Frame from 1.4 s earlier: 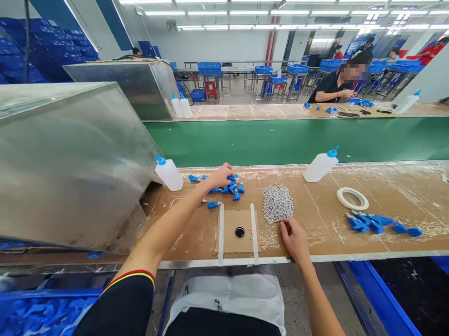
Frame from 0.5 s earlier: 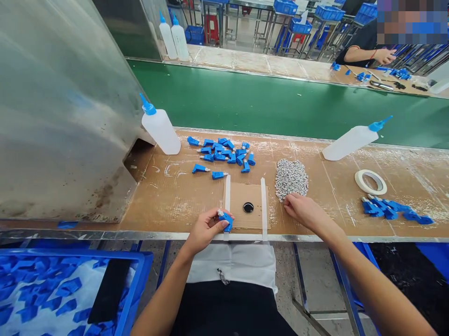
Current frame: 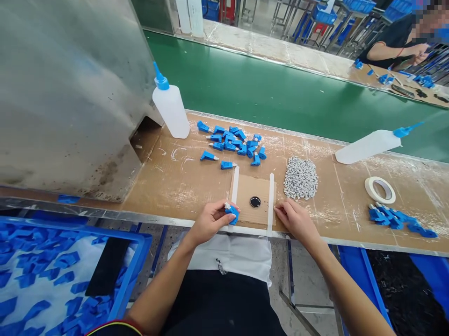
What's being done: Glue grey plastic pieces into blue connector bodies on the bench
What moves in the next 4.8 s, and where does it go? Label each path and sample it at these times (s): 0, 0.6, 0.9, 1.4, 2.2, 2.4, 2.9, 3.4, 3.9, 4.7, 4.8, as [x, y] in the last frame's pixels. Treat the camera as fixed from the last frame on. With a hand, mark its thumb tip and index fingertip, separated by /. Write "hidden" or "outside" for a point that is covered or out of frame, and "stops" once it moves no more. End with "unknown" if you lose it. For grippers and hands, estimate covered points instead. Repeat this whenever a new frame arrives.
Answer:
small grey plastic piece: hidden [274, 204] [263, 206] [259, 204] [257, 203] [257, 203] [264, 196] [264, 191] [238, 214] [233, 212] [233, 213]
right hand: [275, 207]/[275, 213] [274, 204]/[275, 210] [264, 206]/[266, 212] [260, 203]/[261, 208] [257, 203]/[260, 208] [256, 203]/[260, 207] [262, 195]/[267, 200] [263, 188]/[268, 194] [243, 214]/[240, 218] [236, 212]/[234, 217] [237, 212]/[234, 217]

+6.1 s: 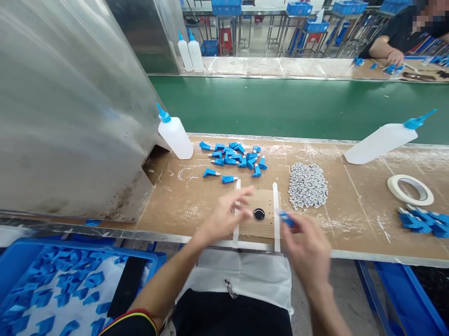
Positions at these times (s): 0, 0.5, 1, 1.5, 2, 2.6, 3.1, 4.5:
blue connector body: [228, 179] [219, 186] [222, 220] [219, 221] [217, 219] [214, 215] [215, 215] [217, 223]
small grey plastic piece: hidden hidden hidden [275, 219] [276, 220] [260, 215] [266, 209] [220, 222]
left hand: [252, 204]/[252, 190] [225, 189]/[224, 188] [230, 223]/[224, 221] [228, 224]/[224, 222] [224, 221]/[224, 218] [217, 216]/[223, 213] [218, 217]/[223, 213] [219, 227]/[221, 221]
right hand: [289, 220]/[287, 214] [344, 208]/[344, 206] [310, 210]/[312, 216] [275, 218]/[276, 224] [277, 216]/[279, 225] [262, 213]/[265, 220] [265, 205]/[269, 212] [223, 222]/[220, 228]

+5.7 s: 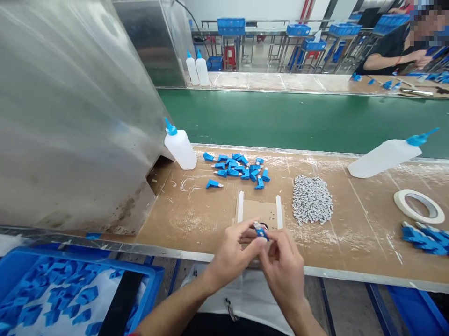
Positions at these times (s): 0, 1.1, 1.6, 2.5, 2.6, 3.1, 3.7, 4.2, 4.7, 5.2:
blue connector body: [213, 185] [222, 230] stops
small grey plastic piece: hidden hidden hidden [292, 230] [287, 232] [282, 233] [279, 232] [264, 229] [270, 224] [272, 221]
left hand: [259, 233]/[261, 218] [225, 228]/[224, 226] [223, 229]/[221, 225] stops
right hand: [265, 237]/[265, 238] [299, 224]/[298, 230] [301, 224]/[292, 226] [293, 226]/[296, 234] [288, 227]/[290, 236] [283, 230]/[284, 238] [278, 229]/[283, 238] [264, 227]/[268, 235] [270, 220]/[273, 227] [274, 219]/[276, 226]

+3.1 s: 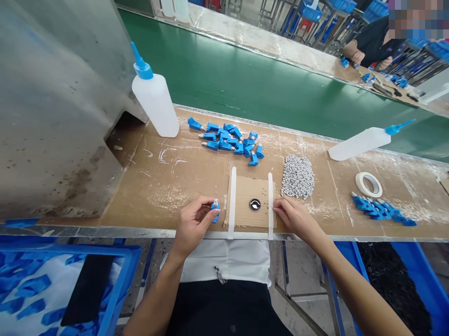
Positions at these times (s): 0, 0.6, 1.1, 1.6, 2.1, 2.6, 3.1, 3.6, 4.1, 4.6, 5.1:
blue connector body: [215, 210] [211, 211] [207, 209] [207, 209] [207, 209] [207, 209] [204, 211] [208, 210] [206, 215] [204, 216] [226, 219]
small grey plastic piece: [274, 208] [272, 208] [258, 206] [264, 200] [266, 198] [271, 201] [256, 202] [264, 193] [220, 215] [218, 216] hidden
left hand: [218, 209]/[217, 204] [217, 210]/[218, 206] [217, 210]/[218, 205] [217, 210]/[218, 206] [217, 210]/[218, 206] [218, 213]/[218, 209] [215, 212]/[215, 207] [216, 214]/[217, 209] [216, 219]/[217, 212] [217, 218]/[219, 214] [229, 222]/[232, 213]
right hand: [275, 206]/[275, 213] [272, 205]/[275, 213] [259, 203]/[261, 210] [265, 197]/[266, 204] [268, 196]/[269, 202] [271, 200]/[271, 206] [256, 199]/[255, 204] [264, 193]/[262, 198] [222, 213]/[220, 219] [222, 213]/[219, 220] [230, 221]/[226, 217]

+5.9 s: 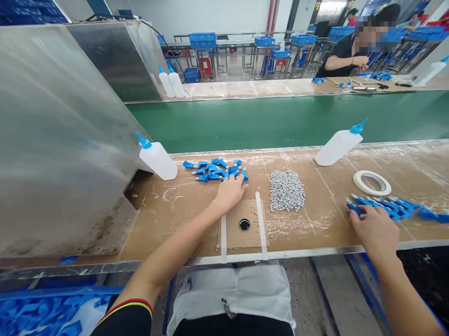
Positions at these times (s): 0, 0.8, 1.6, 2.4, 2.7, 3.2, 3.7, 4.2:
blue connector body: hidden [187, 228] [199, 228] [202, 229] stops
small grey plastic piece: hidden hidden [289, 208] [263, 224] [263, 224] [250, 223] [247, 224] [249, 214]
left hand: [241, 184]/[242, 179] [194, 214]/[188, 219] [198, 223]/[206, 216] [203, 228]/[208, 220] stops
right hand: [349, 206]/[349, 211] [296, 213]/[294, 217] [288, 209]/[290, 215] [264, 223]/[266, 231] [264, 222]/[267, 230] [252, 221]/[256, 228] [249, 223]/[252, 229] [252, 211]/[255, 217]

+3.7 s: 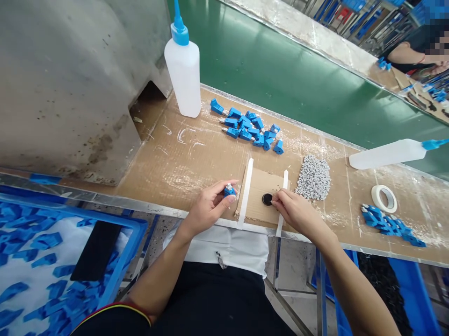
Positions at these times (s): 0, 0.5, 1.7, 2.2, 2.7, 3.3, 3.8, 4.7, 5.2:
small grey plastic piece: [271, 201] [277, 191] [321, 210] [341, 223] [339, 230] [297, 207] hidden hidden hidden
right hand: [274, 200]/[275, 207] [280, 190]/[283, 196] [322, 210]/[311, 209] [340, 226]/[327, 224] [338, 234]/[332, 231] [296, 208]/[296, 215] [280, 211]/[280, 221] [282, 219]/[277, 224] [284, 211]/[281, 218]

